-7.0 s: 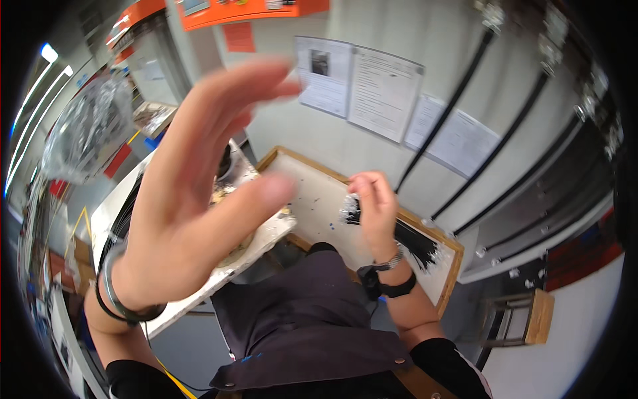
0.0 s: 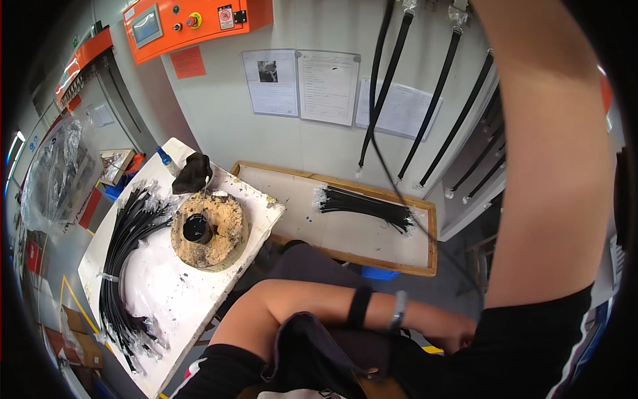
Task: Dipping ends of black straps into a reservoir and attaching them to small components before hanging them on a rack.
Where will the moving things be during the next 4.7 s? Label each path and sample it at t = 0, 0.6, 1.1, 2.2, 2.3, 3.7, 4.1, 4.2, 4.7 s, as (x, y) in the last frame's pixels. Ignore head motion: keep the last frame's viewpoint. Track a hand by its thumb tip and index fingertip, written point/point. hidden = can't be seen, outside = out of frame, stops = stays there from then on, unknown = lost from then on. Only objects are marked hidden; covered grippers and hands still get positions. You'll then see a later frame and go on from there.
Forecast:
left hand: (445, 332)/(457, 323) (389, 292)/(394, 286) (393, 288)/(396, 285) (231, 307)/(238, 302) (193, 313)/(197, 312) (177, 314)/(180, 315) (176, 314)/(180, 316) unknown

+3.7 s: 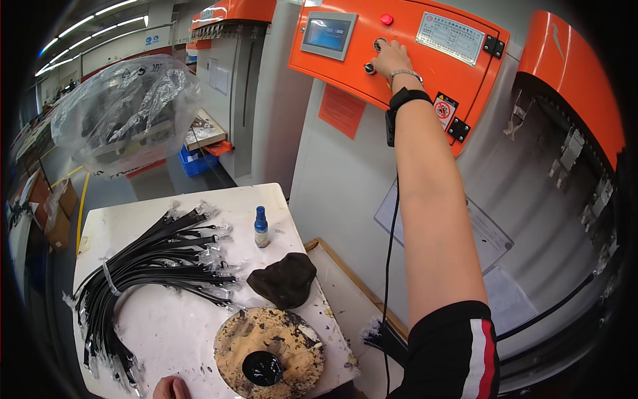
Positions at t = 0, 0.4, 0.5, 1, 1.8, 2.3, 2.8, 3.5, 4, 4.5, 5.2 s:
black strap with wrapped metal clasps: hidden hidden hidden hidden hidden (110, 263) (55, 304) hidden hidden outside (414, 356)
right hand: (378, 58)/(380, 45) (379, 58)/(380, 45) (378, 58)/(380, 45) (381, 58)/(388, 41) (465, 329)/(460, 303) (448, 378)/(443, 367) (403, 385)/(394, 374) outside outside outside (460, 381)/(451, 381)

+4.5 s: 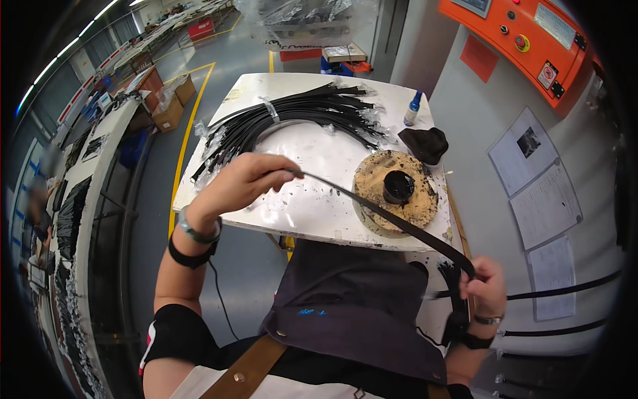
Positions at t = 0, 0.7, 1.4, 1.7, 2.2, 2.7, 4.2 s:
black strap with wrapped metal clasps: (399, 223) (511, 200) (510, 215) (494, 248) (453, 247) (466, 228) (461, 233)
thin applicator stick: (442, 175) (442, 175) (442, 175) (441, 176) (440, 176) (441, 186) (430, 226)
left hand: (290, 177)/(294, 175) (414, 243)/(429, 235) (424, 273)/(424, 263) (398, 262)/(395, 256) (379, 260)/(374, 254) (386, 249)/(380, 244) (387, 254)/(384, 248)
right hand: (460, 287)/(462, 278) (528, 270)/(522, 264) (507, 264)/(505, 255) (501, 268)/(494, 259) (442, 178)/(438, 171) (483, 178)/(472, 184) (482, 207)/(468, 214)

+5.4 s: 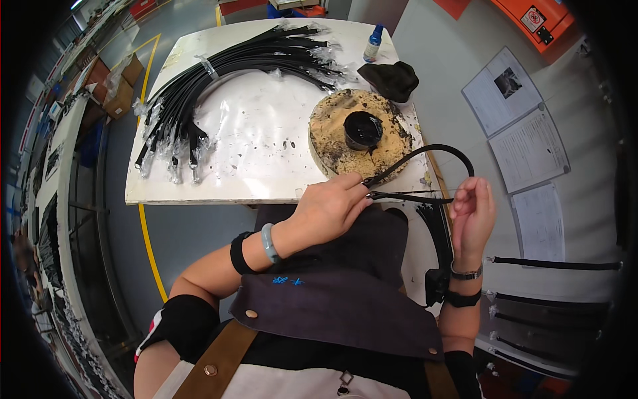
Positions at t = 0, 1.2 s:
right hand: (484, 179)/(469, 185) (481, 196)/(465, 200)

